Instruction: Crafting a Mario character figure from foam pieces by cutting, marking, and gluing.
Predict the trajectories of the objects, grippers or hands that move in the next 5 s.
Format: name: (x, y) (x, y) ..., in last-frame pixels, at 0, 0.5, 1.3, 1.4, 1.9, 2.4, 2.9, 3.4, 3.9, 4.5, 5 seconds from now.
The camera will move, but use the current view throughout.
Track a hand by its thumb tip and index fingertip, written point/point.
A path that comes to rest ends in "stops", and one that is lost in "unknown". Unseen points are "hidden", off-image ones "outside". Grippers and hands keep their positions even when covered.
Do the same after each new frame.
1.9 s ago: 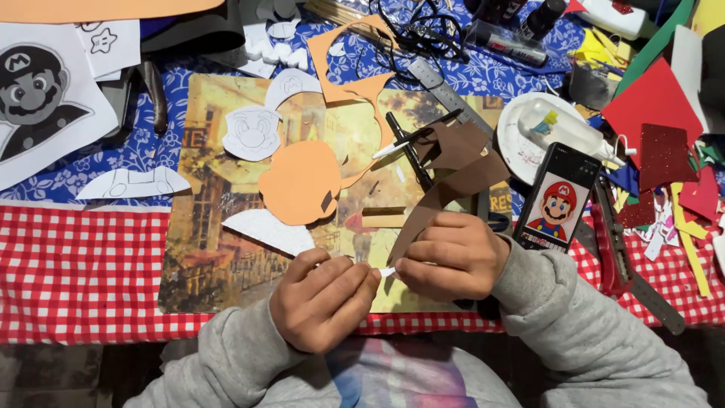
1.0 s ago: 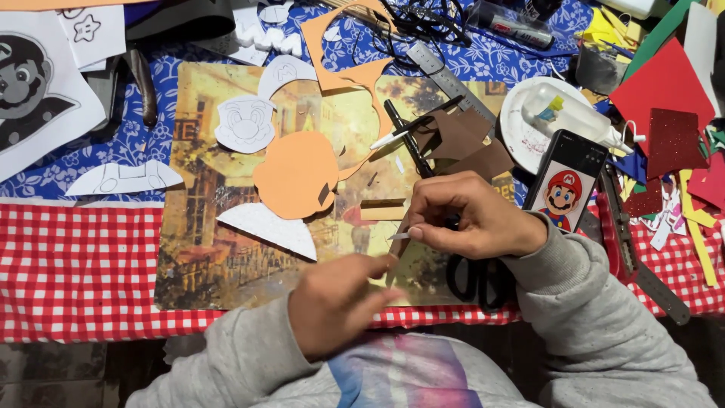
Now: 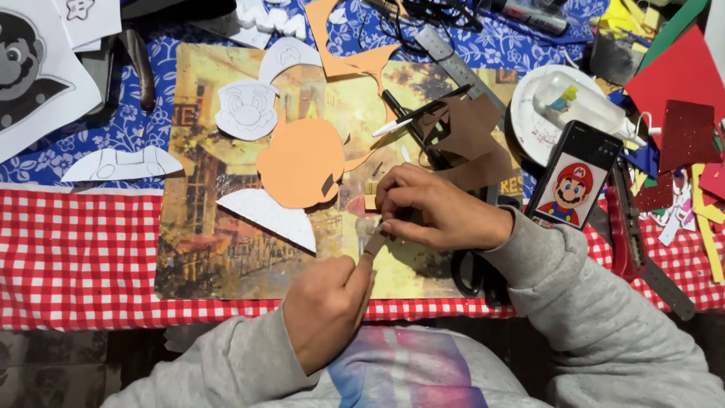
tiny white paper template: (382, 227) (383, 224) (378, 245) (378, 245) (379, 244) (376, 240) (385, 238) (384, 235) hidden hidden (393, 251)
black pen with white cap: (419, 111) (419, 111) (419, 111) (419, 111) (419, 111) (419, 111) (419, 111) (419, 111) (416, 111) (508, 281) (485, 269)
left hand: (371, 281)/(370, 269) (381, 291)/(382, 257) (373, 288)/(377, 253) (373, 289)/(377, 254) (366, 271)/(374, 249) (363, 274)/(378, 245) (362, 278)/(373, 252) (355, 278)/(366, 262) (362, 272)/(376, 256) (368, 275)/(388, 258) (363, 278)/(383, 264)
right hand: (388, 232)/(398, 222) (386, 228)/(387, 216) (386, 239)/(384, 226) (386, 239)/(382, 224) (398, 242)/(384, 230) (387, 241)/(366, 217) (390, 228)/(391, 215) (419, 193)/(404, 175) (425, 114)/(411, 101) (466, 270)/(467, 243) (435, 256)/(438, 248)

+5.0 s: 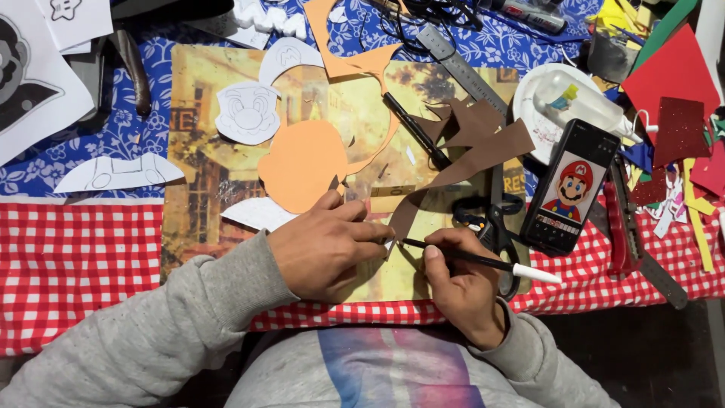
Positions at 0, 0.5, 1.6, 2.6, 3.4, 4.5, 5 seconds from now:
black pen with white cap: (480, 260) (474, 261) (473, 263) (469, 265) (466, 268) (467, 267) (489, 269)
right hand: (429, 248)/(432, 239) (422, 246)/(425, 241) (421, 249)/(422, 245) (417, 253)/(419, 249) (415, 258)/(417, 252) (414, 260)/(415, 256) (433, 254)/(435, 252)

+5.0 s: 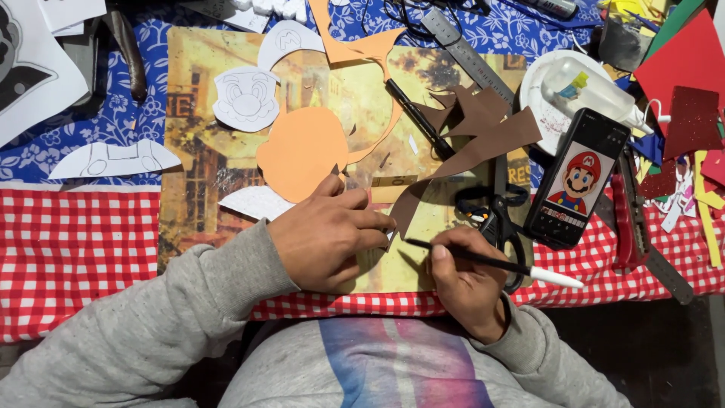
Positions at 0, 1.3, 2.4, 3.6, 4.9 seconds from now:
black pen with white cap: (493, 262) (472, 255) (471, 254) (466, 256) (444, 266)
right hand: (436, 247)/(437, 244) (423, 237)/(424, 233) (421, 235)/(421, 231) (419, 240)/(417, 236) (434, 237)/(423, 225)

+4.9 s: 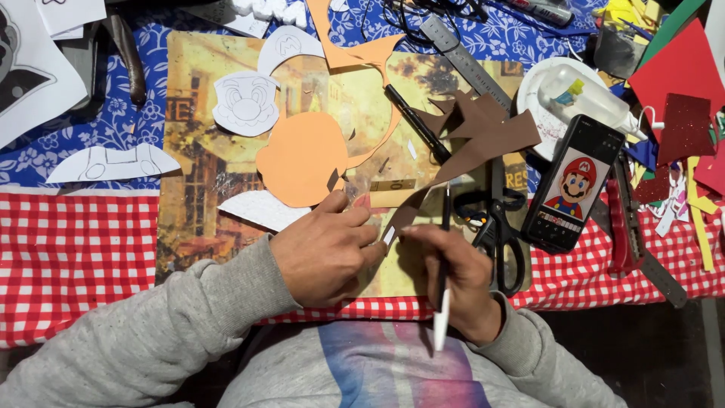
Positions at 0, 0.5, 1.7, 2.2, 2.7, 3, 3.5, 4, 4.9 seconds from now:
black pen with white cap: (443, 269) (418, 265) (508, 228) (460, 228) (458, 230) (458, 230) (496, 243) (429, 261) (435, 259)
left hand: (359, 275)/(369, 256) (359, 273)/(375, 236) (385, 292)/(380, 243) (392, 296)/(381, 243) (393, 295)/(381, 244) (391, 296)/(380, 245) (393, 295)/(381, 243) (394, 292)/(380, 241) (396, 298)/(378, 245)
right hand: (434, 239)/(423, 227) (401, 261)/(391, 232) (476, 220)/(447, 214) (411, 231)/(410, 227) (410, 233)/(409, 230) (412, 231)/(410, 228) (446, 220)/(442, 212) (418, 258)/(391, 222) (420, 255)/(409, 239)

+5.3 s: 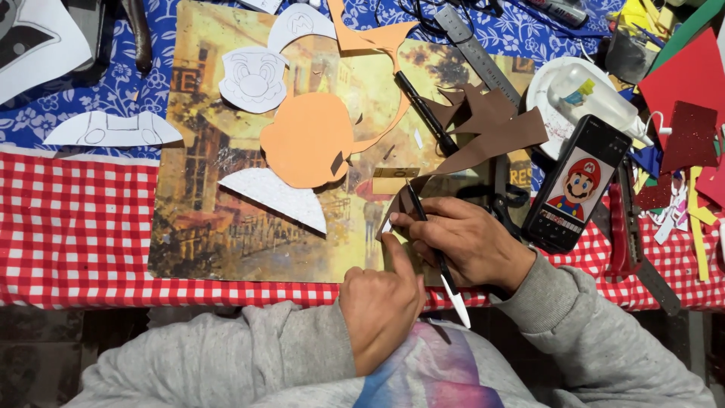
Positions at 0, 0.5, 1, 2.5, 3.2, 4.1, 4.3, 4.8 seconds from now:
black pen with white cap: (437, 254) (438, 252) (437, 248) (447, 197) (448, 196) (483, 181) (493, 200) (476, 267)
left hand: (417, 279)/(385, 235) (415, 284)/(393, 229) (420, 289)/(386, 229) (436, 295)/(402, 300) (435, 294)/(398, 287) (434, 290)/(385, 236) (424, 280)/(385, 233) (374, 225)/(362, 214)
right hand: (425, 250)/(409, 231) (416, 246)/(410, 231) (417, 244)/(415, 236) (396, 235)/(393, 230) (395, 231)/(392, 224) (406, 221)/(399, 216) (440, 183)/(424, 168) (435, 227)/(421, 212)

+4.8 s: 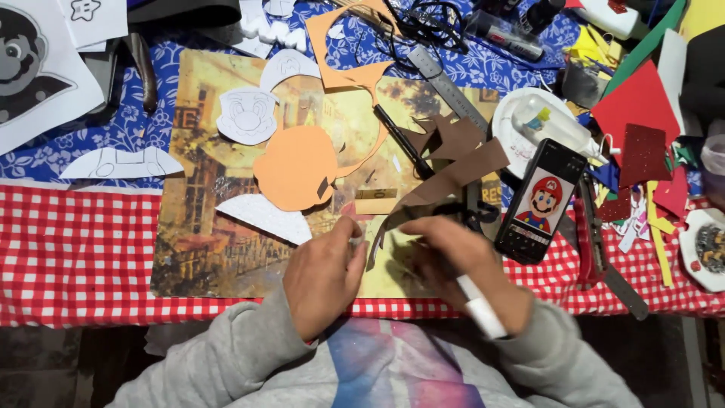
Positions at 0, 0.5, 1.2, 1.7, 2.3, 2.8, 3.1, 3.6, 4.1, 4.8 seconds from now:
long brown foam strip: (436, 186) (424, 182) (435, 187) (409, 152) (417, 129) (430, 126) (423, 126) (415, 130) (407, 148) (409, 145)
black pen with white cap: (462, 283) (400, 272) (442, 272) (432, 288) (373, 266) stops
black-handled scissors: (471, 215) (471, 215) (471, 215) (471, 215) (471, 215) (472, 227) (488, 271) (467, 279) (425, 281) (416, 265)
left hand: (366, 246)/(355, 237) (368, 240)/(361, 237) (372, 218)/(365, 219) (361, 202)/(359, 198) (370, 205)/(374, 208) (378, 215)/(384, 211) (377, 211)/(382, 196) (378, 206)/(382, 180) (374, 208)/(372, 183) (380, 216)/(374, 190)
right hand: (424, 247)/(410, 232) (383, 259)/(377, 235) (417, 258)/(424, 230) (410, 272)/(409, 246) (442, 255)/(436, 226) (454, 260)/(475, 227) (491, 318)/(498, 276) (453, 327)/(445, 281) (438, 335)/(405, 301) (427, 320)/(394, 292)

